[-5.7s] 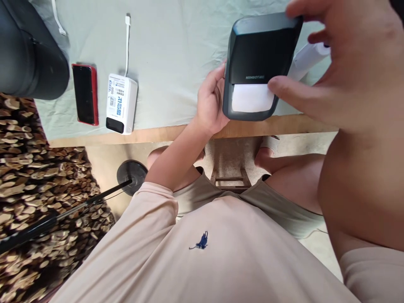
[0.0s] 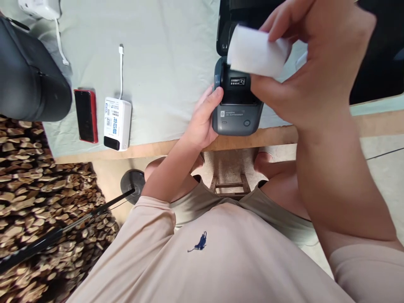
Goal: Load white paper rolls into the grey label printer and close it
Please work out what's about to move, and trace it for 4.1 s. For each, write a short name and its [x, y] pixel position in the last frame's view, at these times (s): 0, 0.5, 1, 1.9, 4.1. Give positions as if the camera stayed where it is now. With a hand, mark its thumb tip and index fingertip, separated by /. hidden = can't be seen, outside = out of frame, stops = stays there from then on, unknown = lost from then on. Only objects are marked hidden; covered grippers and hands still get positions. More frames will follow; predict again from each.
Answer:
white paper roll with small core: [259, 52] [249, 71] [244, 74] [245, 78] hidden
left hand: [220, 85]/[233, 81] [224, 89]/[234, 85] [224, 88]/[234, 84] [223, 89]/[235, 84] [231, 110]/[227, 72]
right hand: [266, 78]/[269, 44] [256, 84]/[265, 66] [259, 89]/[255, 64] [250, 93]/[250, 67] unknown

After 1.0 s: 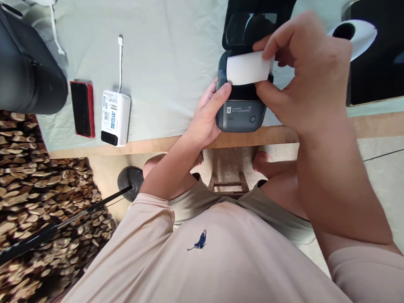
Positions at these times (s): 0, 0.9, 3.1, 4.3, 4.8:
left hand: [228, 83]/[239, 79] [228, 83]/[240, 79] [235, 106]/[232, 66] [215, 90]/[214, 101] [213, 78]/[228, 85]
right hand: [265, 85]/[262, 58] [255, 89]/[256, 61] unknown

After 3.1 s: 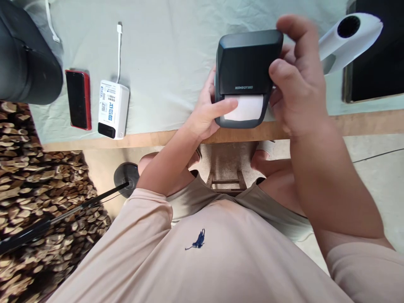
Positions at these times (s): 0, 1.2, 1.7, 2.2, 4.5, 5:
grey label printer: [246, 80] [246, 83] [244, 81] [248, 81] [233, 70] [234, 72]
white paper roll with small core: hidden hidden hidden [251, 75] [279, 71] [279, 71]
white paper roll with wide black core: [347, 40] [347, 40] [347, 40] hidden [334, 35] outside
left hand: [237, 97]/[235, 57] [217, 82]/[215, 92] [215, 68]/[230, 76] [227, 73]/[240, 71] [209, 68]/[234, 66] [208, 68]/[234, 65]

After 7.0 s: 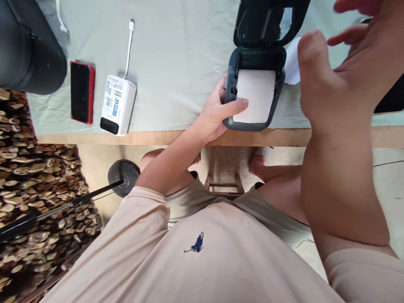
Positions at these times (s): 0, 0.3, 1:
left hand: [248, 100]/[249, 79] [249, 107]/[250, 73] [231, 85]/[250, 86]

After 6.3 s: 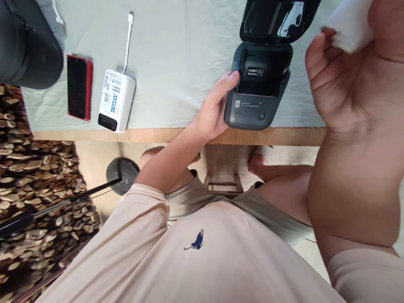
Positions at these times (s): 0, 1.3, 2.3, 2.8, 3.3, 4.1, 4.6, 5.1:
white paper roll with small core: [350, 25] [308, 29] [254, 77] [262, 87] hidden hidden hidden [265, 78]
left hand: [239, 73]/[260, 73] [241, 73]/[257, 75] [246, 83]/[250, 80] [251, 107]/[257, 73] [245, 106]/[242, 77] [241, 74]/[261, 64] [227, 73]/[245, 75] [247, 81]/[259, 72]
right hand: outside [307, 54]/outside [259, 107]/[255, 94] [309, 37]/outside [291, 77]/[280, 54] [273, 81]/[281, 39] [270, 101]/[292, 22] [345, 18]/[337, 5]

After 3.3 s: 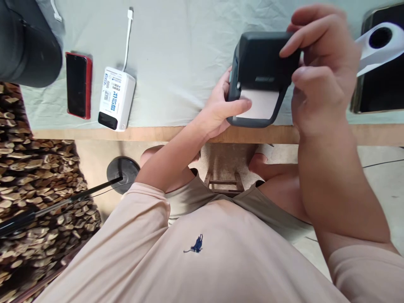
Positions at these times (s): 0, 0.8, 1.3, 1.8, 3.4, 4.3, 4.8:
white paper roll with small core: hidden hidden hidden [268, 74] [332, 43] [310, 57] [310, 57]
white paper roll with wide black core: [377, 46] [377, 46] [377, 46] [377, 46] [377, 46] [366, 47] [387, 30]
left hand: [247, 103]/[244, 74] [243, 70]/[264, 59] [228, 69]/[247, 71] [250, 77]/[261, 68] [242, 64]/[270, 68] [241, 65]/[267, 60] [243, 66]/[264, 59]
right hand: [296, 72]/[284, 49] [276, 76]/[285, 33] [273, 98]/[297, 15] [354, 9]/outside [308, 54]/[326, 36] [335, 61]/[394, 15] outside

